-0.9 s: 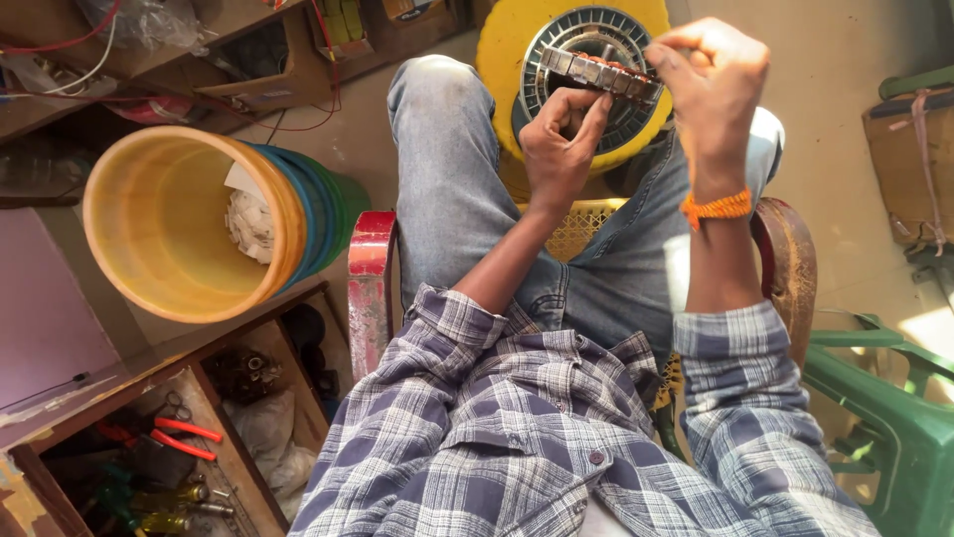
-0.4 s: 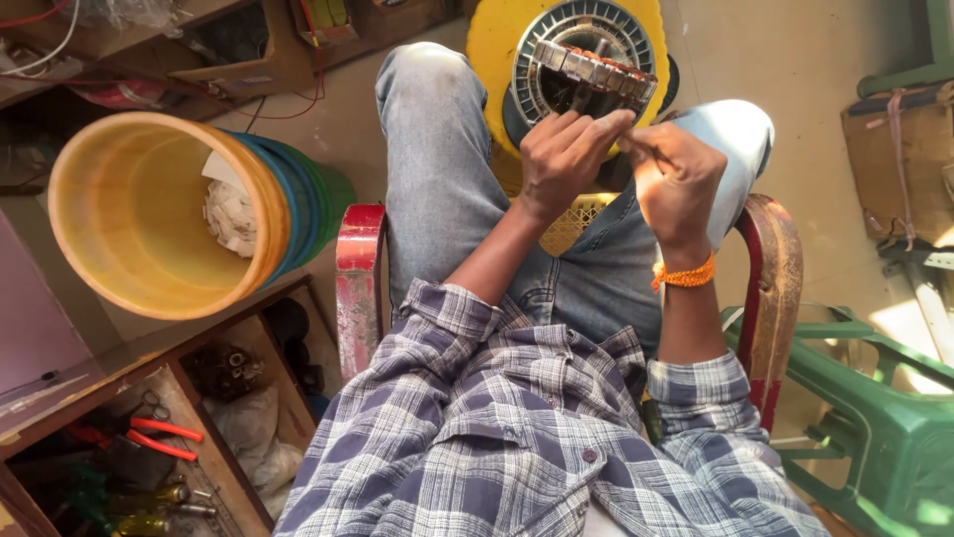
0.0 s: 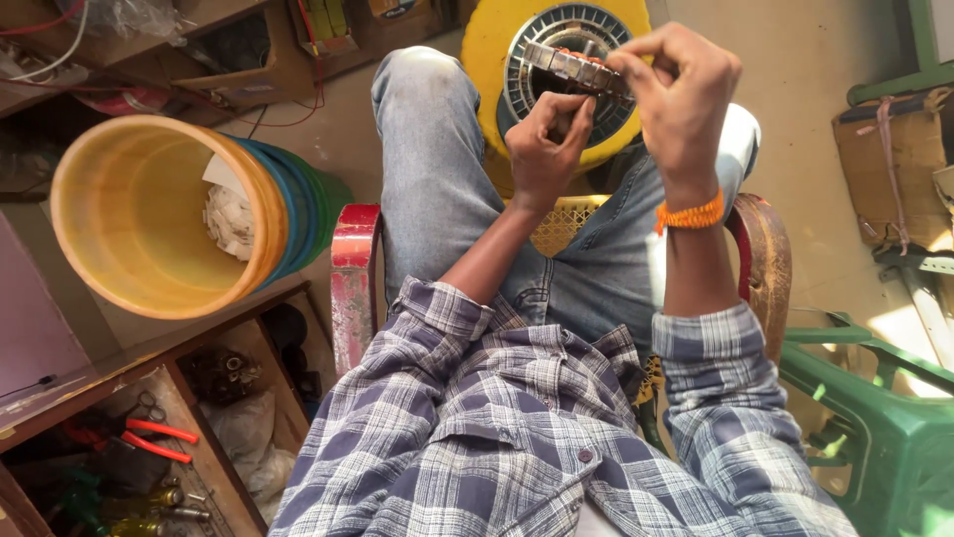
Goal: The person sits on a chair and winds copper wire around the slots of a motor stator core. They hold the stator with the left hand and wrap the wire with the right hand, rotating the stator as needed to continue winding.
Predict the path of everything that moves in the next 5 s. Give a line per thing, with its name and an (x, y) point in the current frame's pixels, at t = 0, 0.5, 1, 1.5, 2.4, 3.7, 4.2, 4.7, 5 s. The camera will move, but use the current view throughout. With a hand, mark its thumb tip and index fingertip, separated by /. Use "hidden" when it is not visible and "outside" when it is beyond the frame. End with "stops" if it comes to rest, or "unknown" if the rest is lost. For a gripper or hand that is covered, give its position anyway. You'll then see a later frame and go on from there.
thin copper winding wire: (604, 72) (624, 111) (624, 135) (624, 65) (628, 87) (613, 114) (613, 123) (613, 57) (618, 103)
left hand: (590, 103)/(585, 102) (597, 110)/(592, 108) (610, 122)/(604, 114) (596, 101)/(591, 101) (600, 105)/(594, 101) (597, 104)/(590, 104) (597, 108)/(591, 100) (589, 95)/(584, 97) (597, 100)/(593, 95)
right hand: (622, 59)/(631, 59) (641, 114)/(649, 116) (635, 137)/(644, 138) (635, 49)/(640, 44) (645, 79)/(652, 83) (622, 120)/(631, 123) (628, 131)/(634, 132) (626, 47)/(627, 39) (629, 113)/(633, 111)

